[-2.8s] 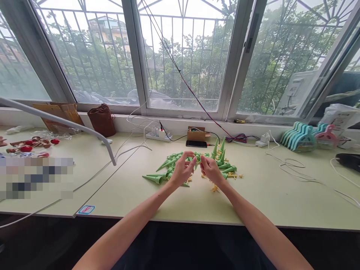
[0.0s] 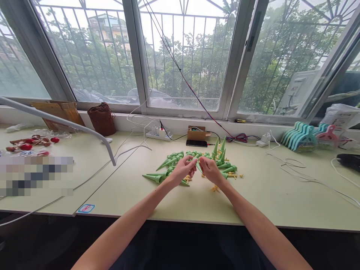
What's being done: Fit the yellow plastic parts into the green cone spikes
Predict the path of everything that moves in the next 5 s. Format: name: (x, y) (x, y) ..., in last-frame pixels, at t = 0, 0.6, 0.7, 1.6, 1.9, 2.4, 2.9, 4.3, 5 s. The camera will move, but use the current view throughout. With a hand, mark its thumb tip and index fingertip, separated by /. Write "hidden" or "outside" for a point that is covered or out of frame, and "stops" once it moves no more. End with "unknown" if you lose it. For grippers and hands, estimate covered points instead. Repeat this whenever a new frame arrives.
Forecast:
left hand: (198, 159)/(196, 162) (201, 166)/(197, 163) (200, 164)/(196, 164) (200, 164)/(198, 160) (197, 160)/(195, 155) (194, 155)/(193, 162) (197, 156)/(195, 160) (201, 168)/(199, 158) (191, 154)/(189, 155)

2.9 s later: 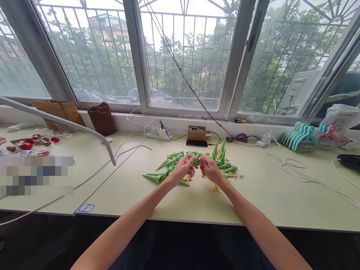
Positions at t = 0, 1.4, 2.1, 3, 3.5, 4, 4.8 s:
left hand: (197, 156)/(195, 160) (201, 168)/(199, 158) (191, 154)/(190, 155) (193, 155)/(193, 163) (195, 156)/(195, 162) (196, 157)/(195, 163) (200, 162)/(196, 161)

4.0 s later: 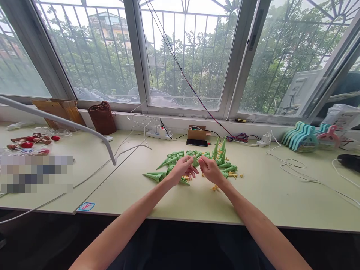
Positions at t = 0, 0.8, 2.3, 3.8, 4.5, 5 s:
left hand: (196, 156)/(195, 163) (200, 162)/(196, 160) (200, 165)/(196, 160) (200, 165)/(197, 158) (199, 166)/(198, 159) (198, 163)/(194, 157)

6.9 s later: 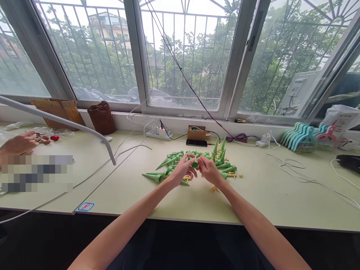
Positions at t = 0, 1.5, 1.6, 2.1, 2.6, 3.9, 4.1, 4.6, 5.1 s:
green plastic cone spike: (195, 164) (197, 157) (197, 157) (197, 160) (197, 155) (197, 163) (198, 168) stops
left hand: (196, 159)/(195, 158) (201, 164)/(197, 155) (201, 165)/(198, 157) (202, 167)/(198, 161) (201, 162)/(197, 161) (198, 159)/(196, 161) (200, 162)/(196, 160) (200, 161)/(196, 161) (194, 155)/(193, 161)

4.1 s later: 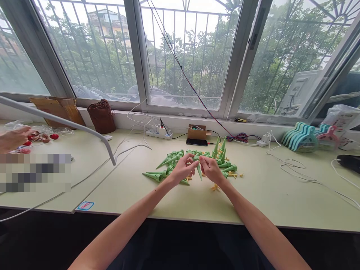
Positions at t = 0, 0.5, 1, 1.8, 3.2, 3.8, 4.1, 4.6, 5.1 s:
left hand: (201, 162)/(196, 159) (200, 160)/(197, 160) (194, 154)/(194, 160) (193, 152)/(191, 170) (198, 157)/(197, 159) (199, 158)/(198, 159) (200, 160)/(199, 160) (202, 165)/(200, 161) (202, 168)/(201, 161)

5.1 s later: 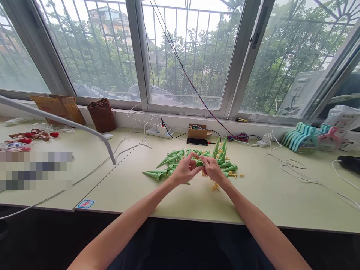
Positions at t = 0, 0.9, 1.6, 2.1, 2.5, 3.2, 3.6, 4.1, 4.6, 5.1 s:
left hand: (203, 168)/(201, 161) (199, 156)/(195, 161) (201, 159)/(195, 165) (202, 163)/(196, 164) (201, 164)/(197, 165) (200, 164)/(200, 164) (200, 162)/(196, 160) (199, 157)/(197, 161) (200, 160)/(196, 158) (201, 164)/(198, 158)

